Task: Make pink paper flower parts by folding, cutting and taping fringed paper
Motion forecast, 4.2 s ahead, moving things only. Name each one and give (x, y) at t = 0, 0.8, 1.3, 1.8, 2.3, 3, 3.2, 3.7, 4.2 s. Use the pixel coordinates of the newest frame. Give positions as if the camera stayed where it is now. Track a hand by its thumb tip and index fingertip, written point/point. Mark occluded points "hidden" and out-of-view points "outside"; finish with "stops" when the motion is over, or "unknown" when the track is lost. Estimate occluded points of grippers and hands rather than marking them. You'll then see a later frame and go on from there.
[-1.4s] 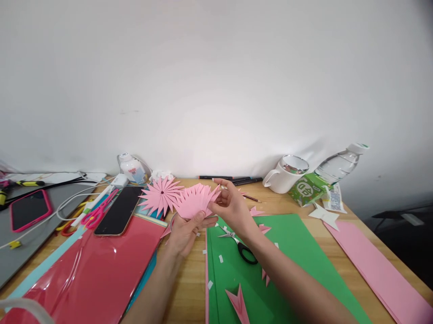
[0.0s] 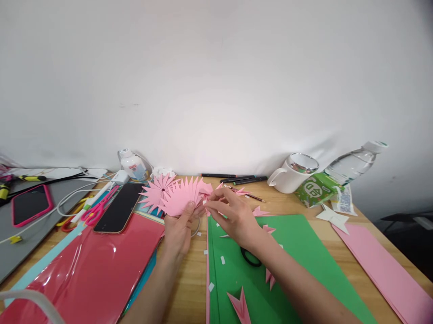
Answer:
pink folded paper fan: (184, 197) (183, 197) (184, 197) (185, 197) (187, 197) (188, 198) (189, 198) (193, 200) (193, 201)
left hand: (198, 202)/(194, 198) (197, 200)/(193, 198) (199, 203)/(192, 196) (197, 202)/(192, 199) (202, 203)/(197, 200) (202, 204)/(197, 200) (202, 204)/(198, 198) (208, 208)/(201, 190) (208, 208)/(203, 197)
right hand: (211, 206)/(205, 210) (209, 203)/(208, 195) (208, 212)/(201, 212) (211, 209)/(204, 211) (213, 205)/(208, 210) (212, 201)/(211, 207) (210, 200)/(212, 205) (212, 201)/(214, 205) (211, 203)/(211, 207)

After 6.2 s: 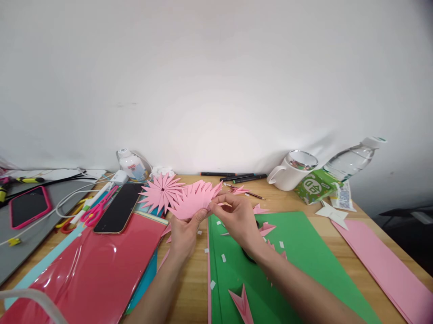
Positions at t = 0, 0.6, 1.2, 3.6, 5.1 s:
pink folded paper fan: (193, 201) (195, 200) (195, 201) (187, 217) (188, 214)
right hand: (210, 205)/(210, 208) (212, 207)/(210, 212) (211, 207)/(211, 212) (200, 227)/(195, 224) (202, 226)/(198, 227)

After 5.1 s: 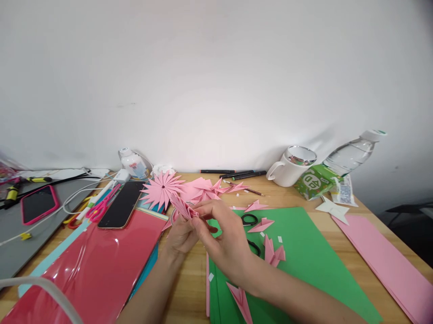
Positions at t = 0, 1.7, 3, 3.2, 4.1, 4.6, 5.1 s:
pink folded paper fan: (185, 209) (184, 203) stops
left hand: (196, 219)/(200, 217) (199, 214)/(199, 211) (202, 211)/(200, 206) (202, 210)/(201, 205) (197, 206)/(198, 204) (201, 207)/(200, 204) (201, 207)/(202, 203)
right hand: (197, 219)/(193, 220) (203, 215)/(193, 213) (208, 208)/(200, 212) (208, 209)/(201, 213) (205, 205)/(200, 208) stops

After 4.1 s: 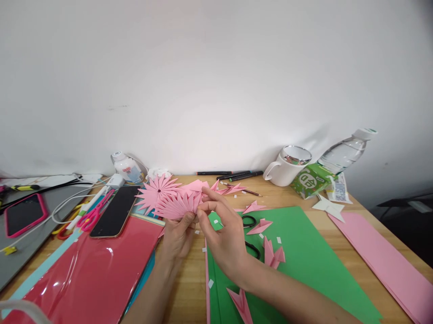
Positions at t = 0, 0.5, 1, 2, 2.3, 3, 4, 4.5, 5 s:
pink folded paper fan: (179, 206) (180, 208) (181, 207) (174, 204) (179, 204) (187, 201) (188, 201) (188, 201) (193, 200)
left hand: (194, 211)/(195, 209) (198, 213)/(197, 209) (198, 213)/(199, 208) (188, 212)/(190, 207) (196, 213)/(198, 212) (203, 208)/(198, 194) (202, 207)/(197, 194) (202, 208)/(198, 196) (203, 209)/(199, 192)
right hand: (202, 211)/(197, 214) (204, 209)/(198, 215) (205, 210)/(199, 214) (195, 217)/(192, 217) (198, 210)/(196, 207) (204, 195)/(207, 209) (201, 196)/(209, 206) (195, 209)/(208, 206) (197, 204)/(214, 208)

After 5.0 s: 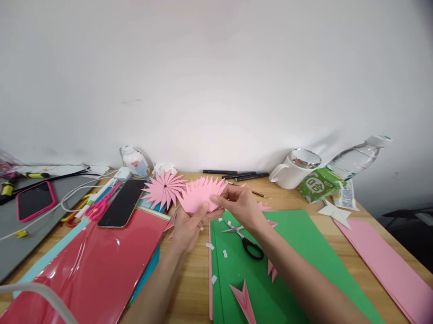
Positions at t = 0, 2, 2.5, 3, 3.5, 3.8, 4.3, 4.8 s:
pink folded paper fan: (202, 195) (204, 198) (212, 208) (219, 205) (220, 213) (218, 214) (218, 219) (207, 205)
left hand: (212, 204)/(206, 189) (211, 208)/(201, 195) (211, 214)/(205, 217) (206, 202)/(209, 218) (211, 204)/(212, 204) (210, 203)/(214, 209) (215, 203)/(215, 213) (200, 198)/(202, 205)
right hand: (207, 199)/(221, 205) (210, 202)/(220, 211) (219, 223)/(210, 210) (218, 211)/(215, 206) (218, 209)/(216, 198) (214, 213)/(215, 201) (214, 211)/(210, 203) (225, 192)/(224, 191)

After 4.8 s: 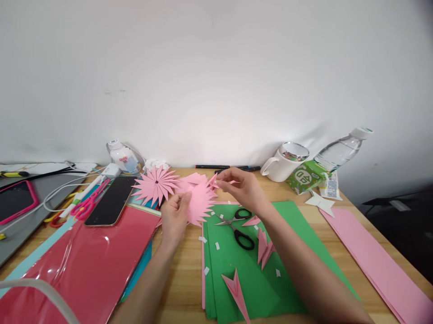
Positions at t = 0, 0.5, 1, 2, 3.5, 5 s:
small white tape piece: (221, 216) (221, 217) (219, 218) (223, 217) (212, 198) hidden
left hand: (191, 193)/(194, 201) (196, 195)/(197, 206) (195, 199)/(195, 204) (195, 198)/(197, 203) (194, 208)/(197, 205) (200, 204)/(201, 210)
right hand: (216, 187)/(215, 186) (225, 216)/(223, 220) (224, 218)/(223, 214) (225, 213)/(227, 220) (213, 205)/(212, 204) (222, 205)/(230, 214)

